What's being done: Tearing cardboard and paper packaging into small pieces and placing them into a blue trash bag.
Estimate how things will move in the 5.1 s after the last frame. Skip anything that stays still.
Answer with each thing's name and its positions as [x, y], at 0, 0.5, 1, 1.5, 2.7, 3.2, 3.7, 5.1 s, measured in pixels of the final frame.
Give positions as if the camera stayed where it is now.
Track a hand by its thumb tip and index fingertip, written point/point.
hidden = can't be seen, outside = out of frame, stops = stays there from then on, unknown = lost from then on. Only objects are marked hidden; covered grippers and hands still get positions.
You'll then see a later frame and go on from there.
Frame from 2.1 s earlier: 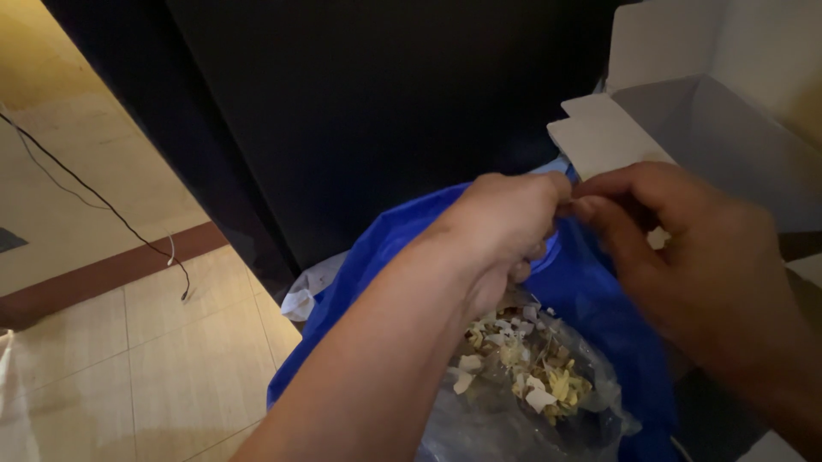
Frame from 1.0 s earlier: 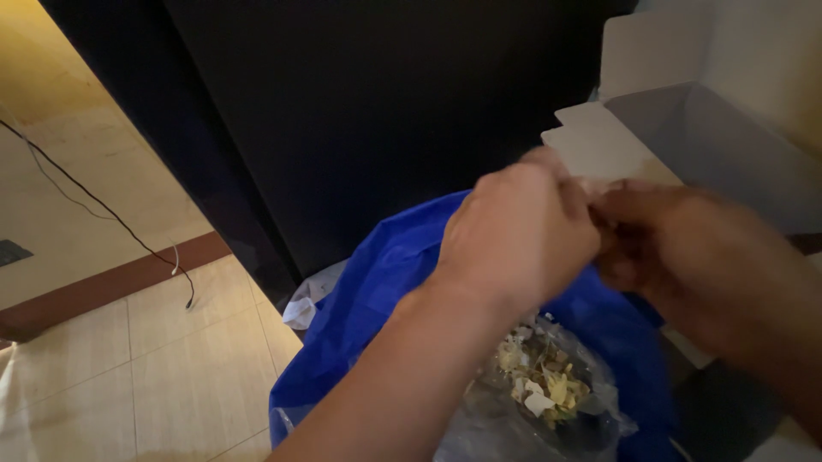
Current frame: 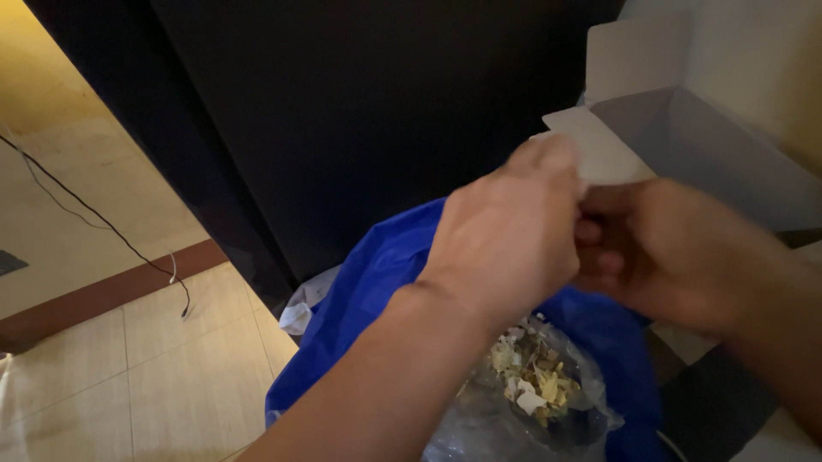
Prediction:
small brown cardboard scrap: hidden [535, 223] [508, 264] [485, 252] hidden hidden hidden hidden
small printed cardboard scrap: hidden hidden hidden hidden [441, 323] [451, 299] [596, 296] [615, 293]
left hand: [572, 210]/[558, 182] [541, 221]/[537, 225] [536, 211]/[547, 220] [491, 223]/[492, 216] [423, 303]/[431, 300] [441, 283]/[449, 277] [593, 277]/[590, 279] [616, 285]/[634, 283]
right hand: [590, 191]/[576, 217] [559, 207]/[563, 205] [664, 158]/[653, 171] [732, 145]/[722, 160] [463, 319]/[454, 307] [462, 265]/[450, 292] [590, 299]/[581, 311] [668, 273]/[682, 290]

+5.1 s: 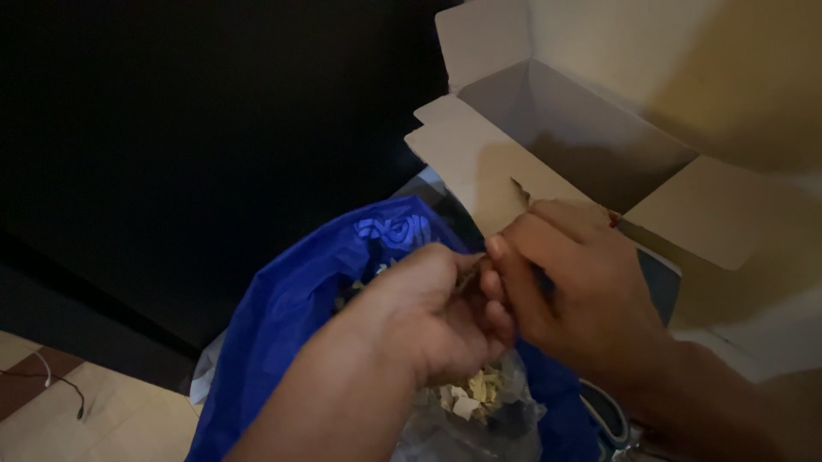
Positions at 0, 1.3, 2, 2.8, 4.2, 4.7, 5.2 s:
small printed cardboard scrap: [470, 272] [436, 270] [429, 255] [444, 273] [662, 338] [726, 296] [700, 326]
left hand: [480, 260]/[491, 255] [444, 199]/[449, 243] [434, 234]/[439, 233] [447, 225]/[455, 236] [664, 286]/[665, 343] [630, 288]/[656, 302] [602, 275]/[626, 298]
right hand: [495, 247]/[510, 259] [457, 230]/[457, 255] [428, 239]/[446, 265] [481, 259]/[459, 263] [686, 315]/[685, 339] [713, 321]/[714, 318] [698, 307]/[703, 331]

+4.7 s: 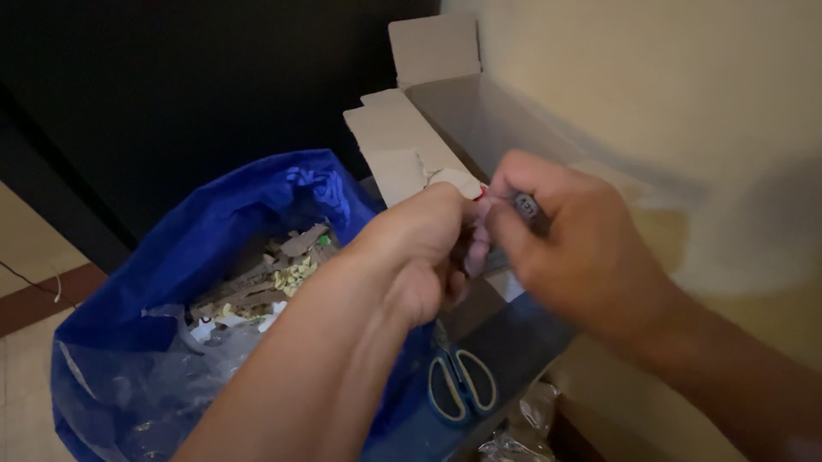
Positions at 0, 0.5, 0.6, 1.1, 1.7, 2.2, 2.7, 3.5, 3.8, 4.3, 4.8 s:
small printed cardboard scrap: [524, 208] [518, 245] [495, 244] [431, 233] [354, 221] [291, 224] [337, 188] [337, 153] [326, 166] hidden hidden
left hand: [474, 211]/[484, 218] [464, 208]/[475, 224] [455, 206]/[471, 219] [397, 198]/[408, 211] [329, 196]/[344, 200] [318, 201]/[323, 197] [305, 160]/[311, 167] [330, 163]/[351, 168] [324, 170]/[327, 178] [269, 180]/[280, 196] [260, 214]/[272, 227]
right hand: [495, 211]/[500, 212] [501, 212]/[500, 230] [477, 207]/[482, 224] [414, 208]/[406, 205] [342, 189]/[339, 207] [293, 176]/[299, 177] [325, 153]/[312, 172] [497, 132]/[489, 136] [352, 151]/[342, 162] [386, 142]/[381, 153] [496, 135]/[488, 140]

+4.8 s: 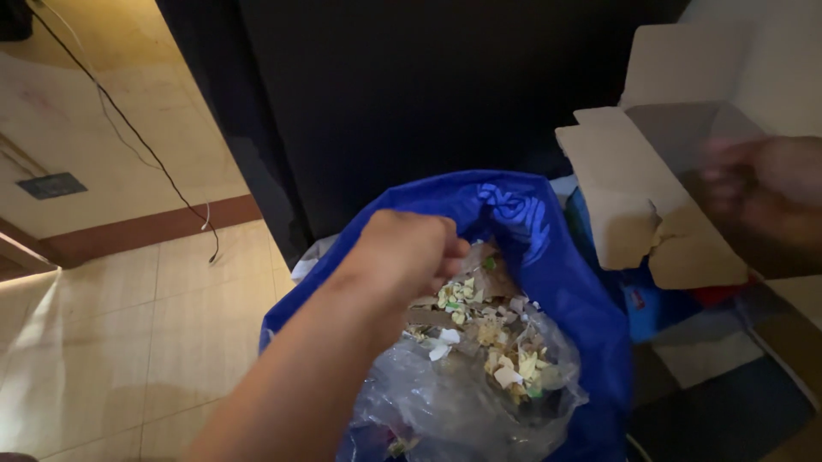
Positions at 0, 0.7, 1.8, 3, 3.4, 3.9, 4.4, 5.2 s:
cardboard strip printed 'bags x 10 packs': [491, 272] [491, 272] [491, 272] hidden [448, 265] [501, 336] [504, 341] [559, 320]
left hand: [454, 232]/[461, 249] [524, 243]/[514, 246] [425, 286]/[428, 277] [404, 301]/[412, 307] [434, 267]/[421, 244] [525, 280]/[492, 248] [533, 235]/[528, 267] [565, 190]/[561, 232]
right hand: [724, 159]/[707, 164] [531, 220]/[493, 212] unknown

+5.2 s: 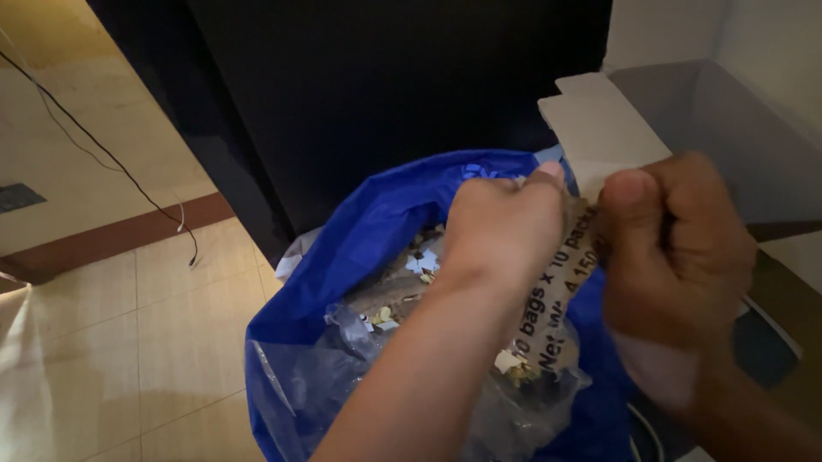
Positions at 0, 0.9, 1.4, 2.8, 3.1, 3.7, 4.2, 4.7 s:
cardboard strip printed 'bags x 10 packs': [557, 289] [458, 268] [501, 299] [500, 269] [499, 262] [514, 267] [509, 272] [518, 261]
left hand: [556, 159]/[553, 201] [458, 165]/[457, 192] [557, 175]/[542, 221] [522, 169]/[535, 192] [527, 159]/[540, 171] [527, 181]/[538, 192] [523, 157]/[543, 174] [496, 172]/[518, 184]
right hand: [621, 175]/[619, 206] [669, 165]/[647, 203] [574, 174]/[560, 185] [591, 162]/[588, 182] [577, 140]/[541, 178] [545, 181]/[548, 182] [567, 175]/[554, 177] [607, 167]/[581, 179]

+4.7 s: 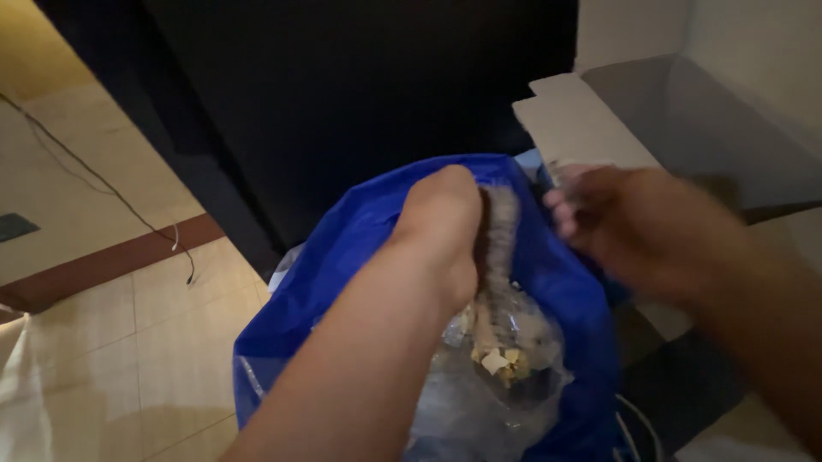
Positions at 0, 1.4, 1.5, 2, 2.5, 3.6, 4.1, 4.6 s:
cardboard strip printed 'bags x 10 packs': [496, 263] [506, 258] [506, 260] [491, 254] [499, 247] [467, 245] [457, 228] [478, 249]
left hand: [470, 178]/[493, 189] [508, 222]/[489, 232] [512, 218]/[497, 243] [479, 204]/[485, 225] [467, 198]/[479, 221] [436, 219]/[458, 201] [455, 188]/[475, 204] [481, 185]/[486, 218]
right hand: [578, 167]/[554, 180] [515, 243]/[512, 238] [502, 243]/[506, 243] [481, 215]/[491, 235] [478, 219]/[504, 252] [520, 198]/[514, 200] [529, 204]/[491, 168] [495, 188]/[494, 210]

